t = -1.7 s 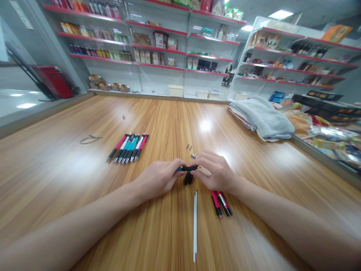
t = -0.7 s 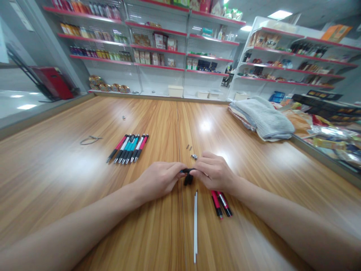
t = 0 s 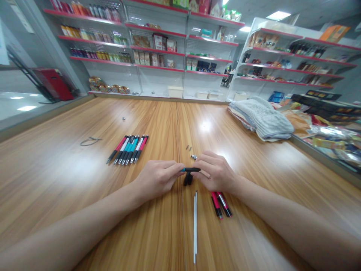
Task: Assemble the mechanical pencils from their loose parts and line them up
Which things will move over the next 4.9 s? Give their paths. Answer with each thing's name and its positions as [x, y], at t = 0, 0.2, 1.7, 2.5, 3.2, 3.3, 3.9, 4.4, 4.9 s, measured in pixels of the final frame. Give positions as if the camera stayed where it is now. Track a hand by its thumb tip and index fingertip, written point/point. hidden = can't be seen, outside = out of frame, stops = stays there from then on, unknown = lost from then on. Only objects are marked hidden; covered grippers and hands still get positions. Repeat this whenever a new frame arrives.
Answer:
teal mechanical pencil with black grip: [182, 170] [183, 172] [176, 163] [177, 164] [178, 165] [179, 165] [179, 167] stops
silver cone pencil tip: hidden hidden [196, 159] [194, 160] [194, 162] [195, 162] [195, 165] stops
left hand: [180, 174]/[183, 171] [180, 174]/[184, 171] [177, 167]/[178, 166] [177, 167]/[178, 168] [178, 169]/[179, 169] [178, 169]/[180, 169] [179, 171]/[179, 172] stops
right hand: [194, 174]/[198, 173] [194, 174]/[200, 176] [201, 162]/[198, 161] [199, 161]/[198, 160] [197, 165]/[194, 162] [197, 164]/[193, 162] [197, 167]/[195, 164] [197, 168]/[196, 168] [196, 169]/[199, 170]

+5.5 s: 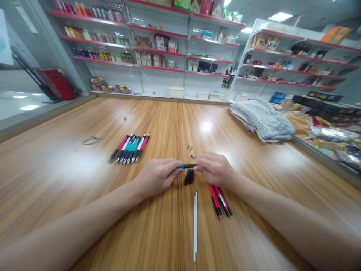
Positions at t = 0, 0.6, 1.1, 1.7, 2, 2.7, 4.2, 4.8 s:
teal mechanical pencil with black grip: [181, 166] [185, 155] [186, 155] [186, 154] [186, 156] [186, 158] [169, 162] [166, 167]
silver cone pencil tip: hidden hidden [207, 155] [205, 155] [206, 157] hidden [180, 184] [166, 189]
left hand: [181, 170]/[183, 169] [171, 152]/[169, 162] [170, 152]/[165, 166] [170, 151]/[169, 161] [172, 155]/[172, 158] [171, 154]/[168, 164] [165, 147]/[169, 149] [171, 149]/[169, 144]
right hand: [196, 168]/[203, 170] [205, 159]/[210, 165] [208, 158]/[208, 160] [207, 158]/[206, 161] [208, 159]/[208, 163] [204, 163]/[210, 169] [198, 170]/[207, 177] [202, 163]/[206, 172]

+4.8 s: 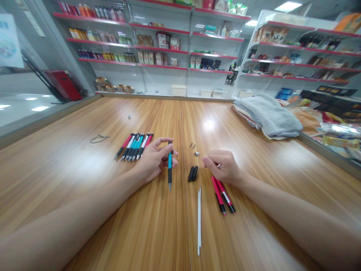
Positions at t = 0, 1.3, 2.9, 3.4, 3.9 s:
teal mechanical pencil with black grip: [170, 164] [138, 138] hidden hidden [115, 145]
left hand: [174, 147]/[172, 142] [144, 126]/[144, 126] unknown
right hand: [205, 161]/[209, 170] [203, 164]/[218, 171] stops

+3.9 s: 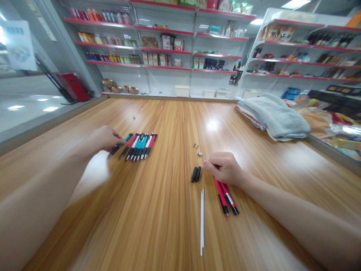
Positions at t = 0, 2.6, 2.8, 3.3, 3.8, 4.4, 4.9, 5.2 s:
teal mechanical pencil with black grip: [120, 145] hidden hidden hidden hidden [128, 147] stops
right hand: [206, 164]/[220, 172] [206, 164]/[220, 172] [206, 164]/[220, 171] [213, 151]/[215, 163] [209, 153]/[210, 162] [220, 154]/[226, 163] [221, 186]/[229, 185] [223, 180]/[230, 184]

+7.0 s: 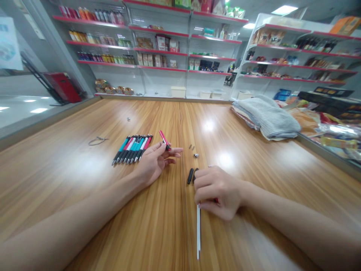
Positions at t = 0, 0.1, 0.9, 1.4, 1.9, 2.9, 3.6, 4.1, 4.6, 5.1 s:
pink pencil barrel with silver clip: [165, 141] [165, 141] [173, 145] [174, 146] [175, 146] [184, 156] [189, 164] [187, 165] [186, 163] [186, 162]
white refill tube: [200, 221] [200, 222] [192, 221] [188, 209] [209, 142] hidden [213, 163] [210, 166] [207, 169] [204, 174]
white refill tube: [198, 227] [198, 227] [189, 227] [191, 218] [192, 215] stops
small white plastic insert: [211, 166] [211, 166] [211, 166] [211, 166] [211, 166] [209, 165] [203, 164] [204, 178] [199, 180] [199, 180]
left hand: [168, 145]/[171, 149] [168, 146]/[171, 148] [175, 151]/[175, 155] [175, 152]/[175, 156] [175, 153]/[175, 157] [180, 163]/[182, 160] [181, 168]/[187, 165] [180, 166]/[184, 166] stops
right hand: [203, 205]/[201, 205] [204, 210]/[203, 210] [198, 211]/[200, 208] [200, 192]/[197, 194] [214, 143]/[207, 143] [211, 167]/[212, 166] [206, 165]/[205, 164] [211, 163]/[204, 158] [205, 177]/[204, 176] [203, 183]/[201, 181]

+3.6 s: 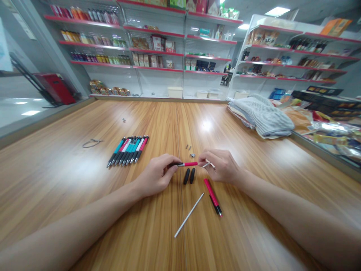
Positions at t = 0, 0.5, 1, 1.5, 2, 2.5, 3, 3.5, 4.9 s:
white refill tube: [209, 163] [206, 166] [204, 169] [201, 173] [201, 169] [214, 160] [211, 166] hidden [206, 161]
small white plastic insert: [200, 163] [200, 178] [196, 179] [196, 180] [197, 173] [198, 160] [197, 163] hidden hidden
right hand: [202, 164]/[202, 163] [207, 162]/[200, 157] [202, 177]/[201, 175] [200, 183]/[198, 180] [202, 174]/[198, 174] [202, 163]/[202, 161] [204, 165]/[200, 165] [218, 151]/[208, 153] [205, 165]/[198, 161]

